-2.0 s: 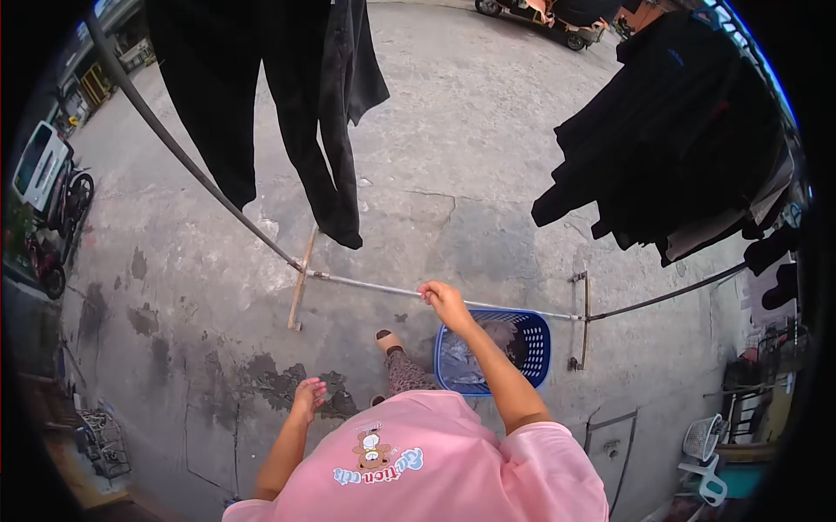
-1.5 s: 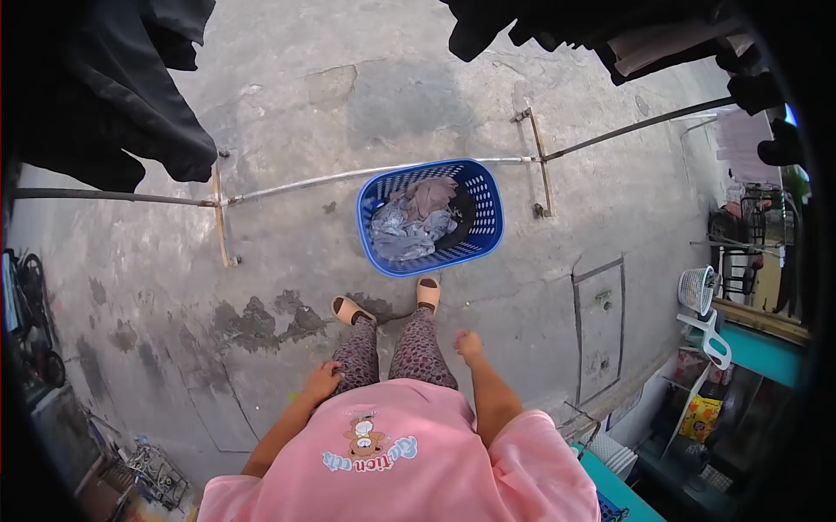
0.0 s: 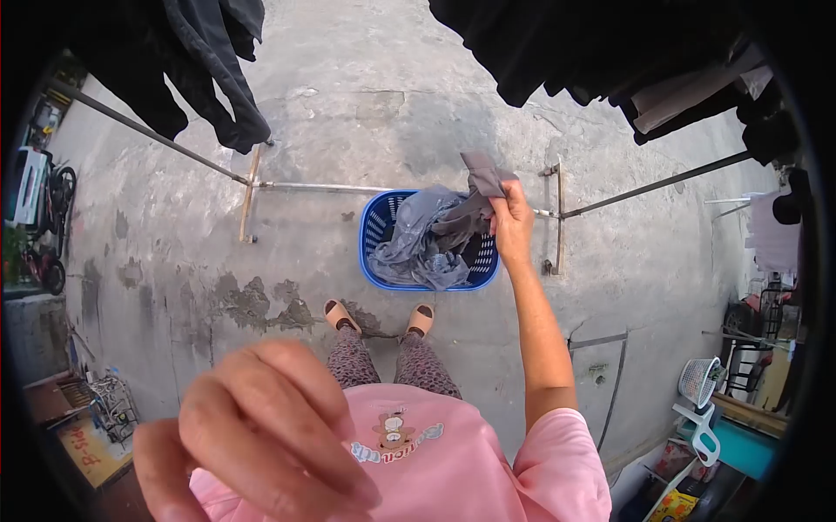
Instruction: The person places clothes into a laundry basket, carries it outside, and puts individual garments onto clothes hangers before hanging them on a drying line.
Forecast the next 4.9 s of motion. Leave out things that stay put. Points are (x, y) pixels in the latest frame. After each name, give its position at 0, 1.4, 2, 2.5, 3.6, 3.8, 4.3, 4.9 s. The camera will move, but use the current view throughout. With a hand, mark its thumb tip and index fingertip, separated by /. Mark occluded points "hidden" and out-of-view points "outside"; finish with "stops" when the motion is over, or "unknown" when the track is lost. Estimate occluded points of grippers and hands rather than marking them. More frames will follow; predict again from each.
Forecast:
gray-brown trousers: (473, 202) (551, 283) (592, 146) (550, 266) (465, 256) (525, 235) (483, 311) (483, 320)
left hand: outside/(195, 495) (483, 166)/(490, 164) unknown

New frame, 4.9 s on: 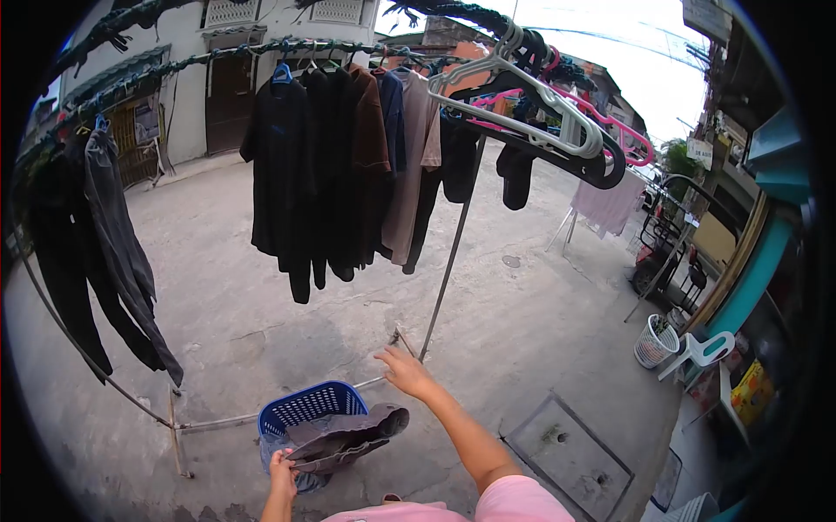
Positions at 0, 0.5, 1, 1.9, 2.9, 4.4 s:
gray-brown trousers: (346, 441) (325, 455) (329, 442) hidden hidden hidden
left hand: (294, 466)/(290, 453) (278, 443)/(279, 433) (270, 422)/(271, 411) unknown
right hand: (387, 364)/(381, 352) (641, 73)/(635, 66) (655, 104)/(652, 98) outside unknown

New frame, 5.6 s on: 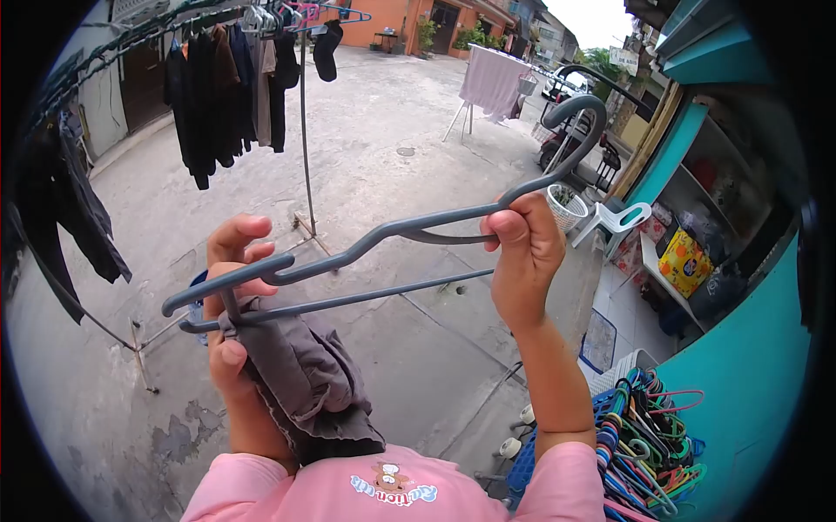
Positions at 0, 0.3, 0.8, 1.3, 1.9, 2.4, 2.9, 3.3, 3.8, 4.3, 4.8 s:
gray-brown trousers: (303, 385) (186, 343) (100, 352) (140, 352) (167, 321) (175, 295) (165, 309) (132, 317) (96, 188) (99, 159) (93, 165)
gray plastic hanger: (392, 254) (154, 234) (59, 262) (98, 268) (131, 281) (143, 258) (122, 282) (91, 281) (86, 110) (77, 105) (76, 106)
left hand: (239, 349)/(262, 283) (105, 265)/(125, 276) unknown
right hand: (487, 211)/(491, 221) (300, 193)/(319, 173) (211, 364)/(195, 364) (205, 320)/(204, 314) (204, 267)/(203, 264) (226, 250)/(216, 258) (166, 248)/(161, 264) (109, 247)/(103, 247) (99, 96)/(96, 90) (85, 92)/(83, 88) (78, 102)/(78, 101)

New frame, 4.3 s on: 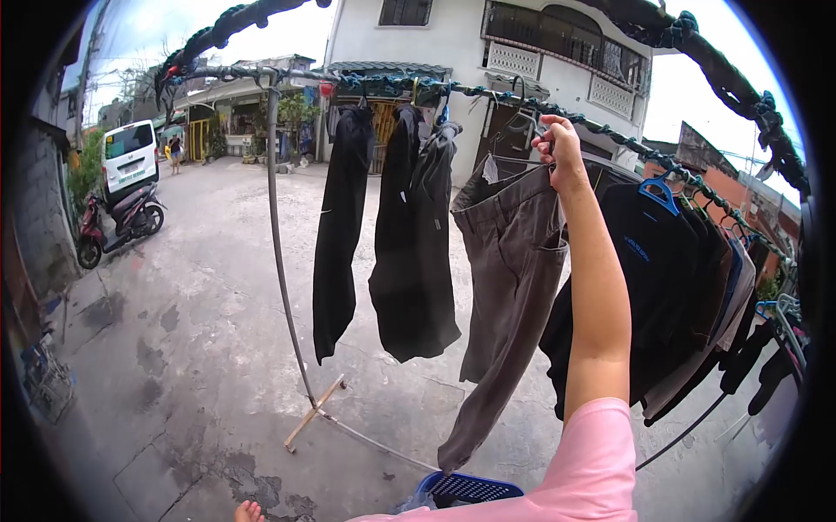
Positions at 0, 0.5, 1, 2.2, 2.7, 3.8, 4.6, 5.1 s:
gray-brown trousers: (507, 294) (465, 248) (503, 400) (503, 400) (503, 400) (503, 400) (503, 400) hidden
dark star-patterned cloth: (418, 501) (418, 501) (418, 501) outside (551, 464) (497, 456) (531, 429) (557, 409)
gray plastic hanger: (516, 137) (487, 129) hidden hidden hidden hidden hidden hidden
left hand: (247, 500)/(248, 500) (269, 490)/(268, 488) outside outside (481, 503)/(480, 485) (613, 362)/(624, 365) (556, 488)/(533, 465) (476, 313)/(476, 302)
right hand: (549, 131)/(543, 117) (494, 127)/(492, 125) (471, 301)/(469, 286) outside (614, 441)/(602, 431) (575, 476)/(572, 465) (595, 441)/(601, 421) (731, 345)/(723, 340)

